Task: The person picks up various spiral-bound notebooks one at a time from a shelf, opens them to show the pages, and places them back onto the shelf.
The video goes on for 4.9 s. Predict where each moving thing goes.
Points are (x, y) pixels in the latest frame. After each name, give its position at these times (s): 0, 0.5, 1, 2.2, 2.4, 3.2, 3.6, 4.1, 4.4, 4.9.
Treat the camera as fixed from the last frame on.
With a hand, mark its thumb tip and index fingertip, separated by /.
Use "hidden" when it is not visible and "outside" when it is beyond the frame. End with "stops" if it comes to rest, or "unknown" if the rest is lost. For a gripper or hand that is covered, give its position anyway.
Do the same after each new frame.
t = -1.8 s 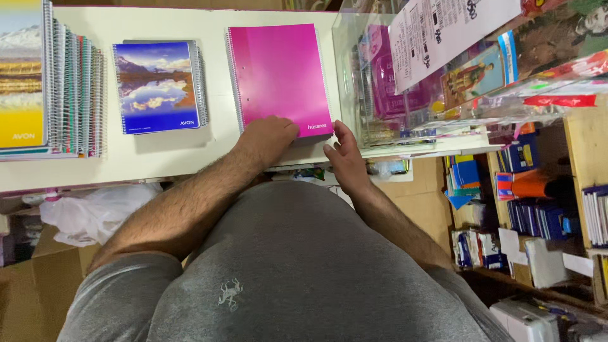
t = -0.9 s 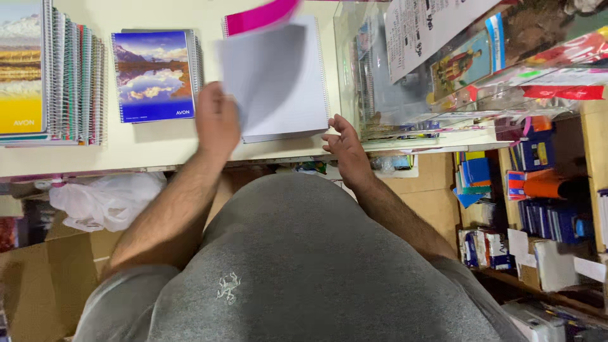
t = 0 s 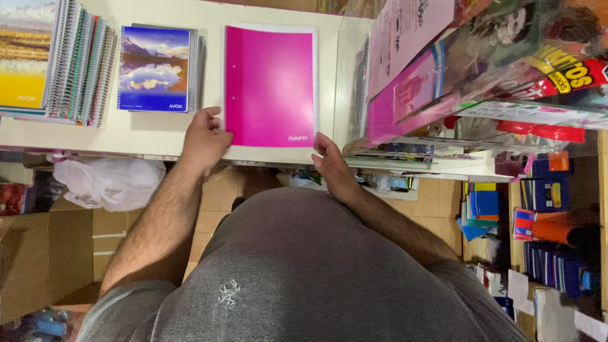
pink spiral notebook with white back: (270, 86) (249, 133) (273, 193) outside (515, 317) outside outside outside outside outside
left hand: (228, 135)/(216, 112) (230, 166)/(222, 142) (227, 228)/(237, 201) outside (496, 321)/(502, 296) (573, 198)/(575, 173) (589, 167)/(586, 163) (575, 144)/(573, 140) (588, 142)/(586, 138) (572, 144)/(572, 140)
right hand: (316, 159)/(321, 134) (287, 169)/(292, 145) (288, 269)/(290, 245) outside outside outside outside outside outside outside

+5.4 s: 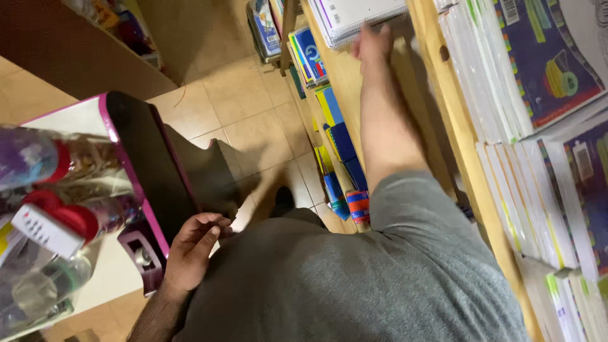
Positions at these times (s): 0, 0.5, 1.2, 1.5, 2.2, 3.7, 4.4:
left hand: (216, 230)/(219, 220) (153, 338)/(158, 327) outside outside outside outside outside
right hand: (364, 29)/(369, 32) (234, 264)/(229, 255) outside outside outside outside outside

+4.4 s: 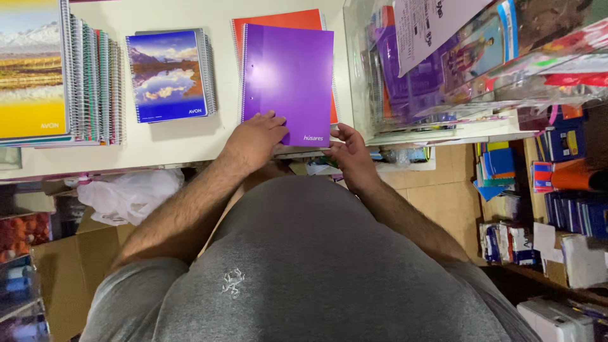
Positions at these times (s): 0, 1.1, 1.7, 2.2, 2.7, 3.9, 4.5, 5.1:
purple spiral notebook with white back: (288, 85) (280, 97) (283, 108) (274, 157) (403, 240) outside outside outside
left hand: (280, 148)/(285, 132) (191, 144)/(178, 137) (247, 158)/(236, 139) (239, 207)/(245, 191) (339, 251)/(348, 238) (569, 236)/(587, 219) outside outside
right hand: (331, 151)/(340, 127) (328, 149)/(335, 127) (329, 131)/(319, 129) (310, 228)/(317, 209) (405, 317)/(421, 295) outside outside outside

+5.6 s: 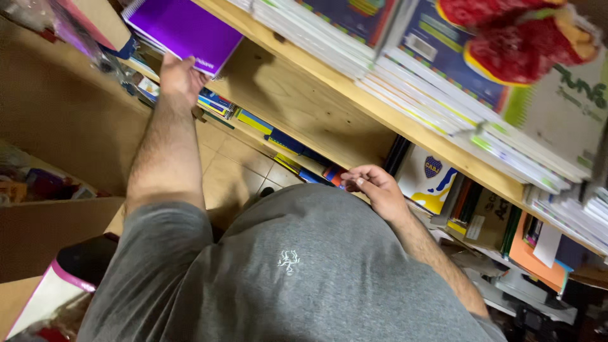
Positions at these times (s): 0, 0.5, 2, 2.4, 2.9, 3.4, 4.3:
left hand: (194, 60)/(177, 48) (181, 47)/(166, 42) (219, 90)/(191, 70) (301, 209)/(296, 202) outside outside outside
right hand: (356, 180)/(351, 173) (329, 174)/(324, 167) (351, 184)/(344, 176) (383, 220)/(370, 209) (361, 307)/(347, 305) outside outside

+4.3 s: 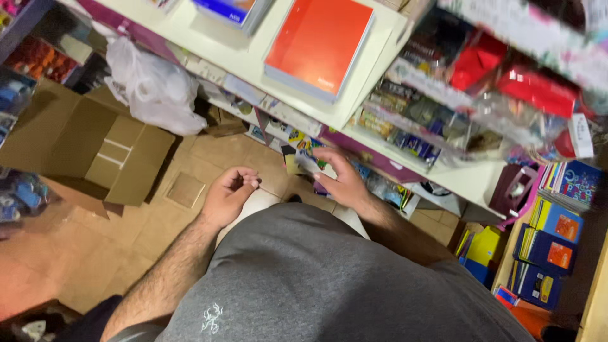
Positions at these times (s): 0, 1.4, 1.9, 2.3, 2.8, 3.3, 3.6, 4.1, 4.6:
red spiral notebook with white back: (319, 40) (321, 32) (316, 38) (321, 31) (310, 45) (283, 70) (267, 70) (315, 196) (414, 320)
left hand: (256, 185)/(256, 174) (280, 65)/(291, 62) (238, 41)/(228, 11) (275, 60)/(275, 42) (257, 61)/(262, 55) (260, 77)/(262, 65) (228, 103)/(245, 80) (273, 167)/(295, 141) outside/(380, 337)
right hand: (315, 179)/(314, 156) (319, 87)/(343, 80) (328, 96)/(343, 90) (342, 104)/(346, 94) (336, 108)/(336, 99) (299, 106)/(309, 93) (268, 127)/(280, 115) (274, 232)/(291, 220) outside

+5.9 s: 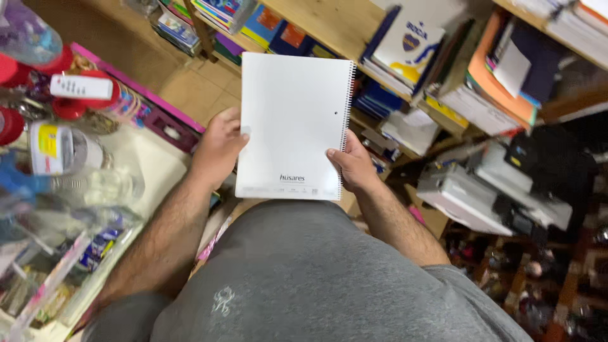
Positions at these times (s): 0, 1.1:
red spiral notebook with white back: (294, 126) outside
left hand: (248, 139)/(243, 112) (208, 98)/(208, 97)
right hand: (324, 151)/(328, 127) outside

